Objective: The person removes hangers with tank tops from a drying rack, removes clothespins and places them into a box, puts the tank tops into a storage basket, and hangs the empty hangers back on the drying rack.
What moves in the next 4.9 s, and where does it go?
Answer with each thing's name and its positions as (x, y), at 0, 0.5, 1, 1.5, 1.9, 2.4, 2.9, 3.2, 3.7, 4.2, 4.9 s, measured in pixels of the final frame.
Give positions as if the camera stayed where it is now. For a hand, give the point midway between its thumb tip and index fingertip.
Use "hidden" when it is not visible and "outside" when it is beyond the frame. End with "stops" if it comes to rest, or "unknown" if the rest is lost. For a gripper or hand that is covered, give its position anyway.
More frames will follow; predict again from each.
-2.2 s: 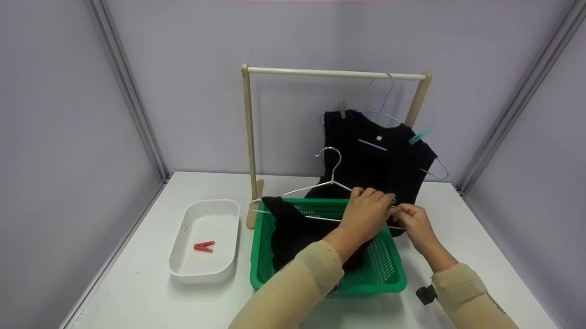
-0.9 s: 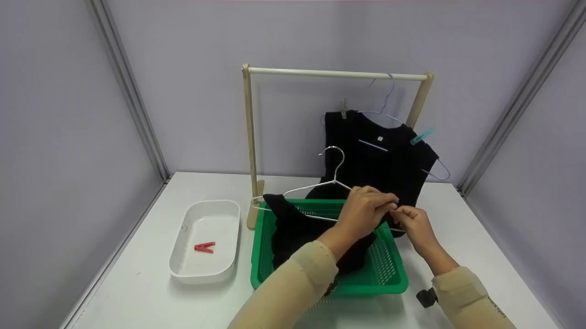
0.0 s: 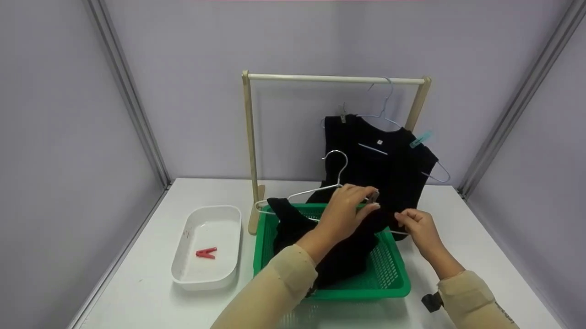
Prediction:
gray clothespin: (373, 196) (350, 194) (321, 191) (275, 191) (242, 195) (227, 204) (220, 219) (220, 228) hidden hidden hidden
left hand: (378, 198) (356, 195) (327, 190) (281, 189) (248, 192) (232, 203) (225, 218) (224, 225) (223, 234) stops

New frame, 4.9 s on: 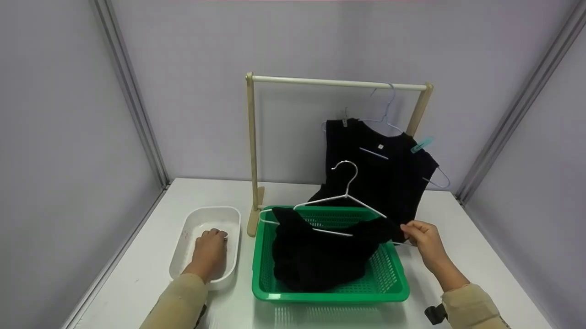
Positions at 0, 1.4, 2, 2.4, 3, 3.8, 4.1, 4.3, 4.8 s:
left hand: (224, 239) (239, 207) (261, 198) (277, 201) (290, 213) (283, 207) (278, 201) (276, 200) (271, 197)

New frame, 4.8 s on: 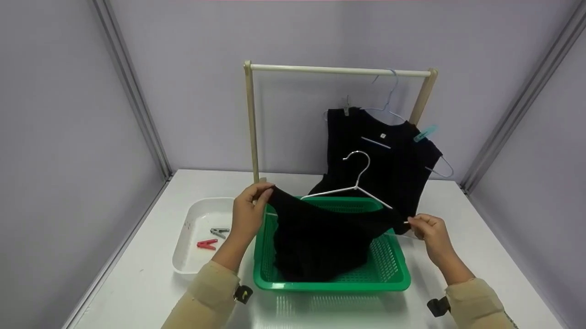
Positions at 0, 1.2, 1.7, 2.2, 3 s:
left hand: (271, 188) (259, 190) (257, 194) (259, 200) (264, 206)

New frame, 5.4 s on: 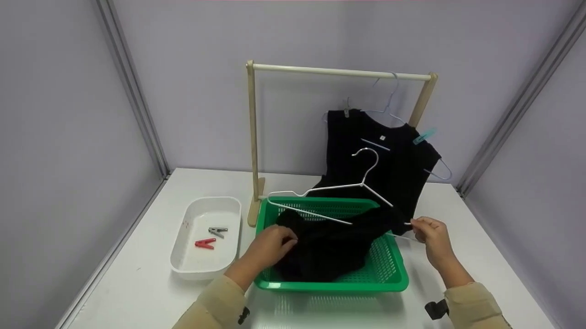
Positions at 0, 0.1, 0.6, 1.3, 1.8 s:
left hand: (295, 240) (295, 242) (296, 244) (293, 230) (294, 203)

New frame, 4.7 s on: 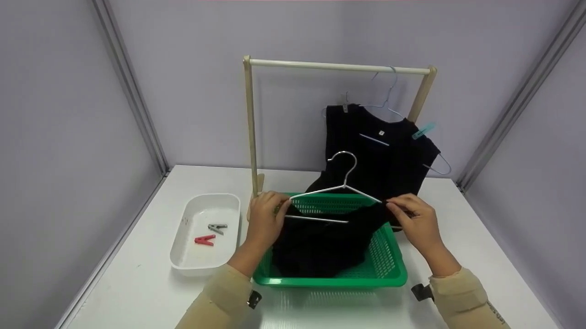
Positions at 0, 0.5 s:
right hand: (388, 204) (400, 197)

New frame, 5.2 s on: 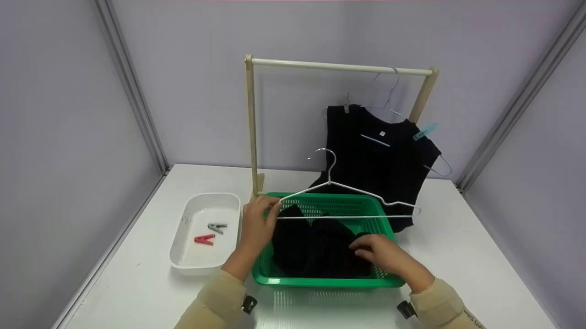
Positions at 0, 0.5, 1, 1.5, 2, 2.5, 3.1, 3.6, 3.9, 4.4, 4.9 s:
white wire hanger: (330, 194) (329, 194) (328, 194) (327, 194) (330, 197) (332, 200) (335, 198) (341, 196) (343, 193) stops
left hand: (279, 203) (279, 202) (278, 202) (278, 202) (280, 204) (282, 205) (284, 202) (275, 200) (266, 201) (262, 215) (262, 221)
right hand: (351, 250) (363, 237) (384, 217) (402, 202) (393, 203) (391, 212) (396, 211) (402, 209) stops

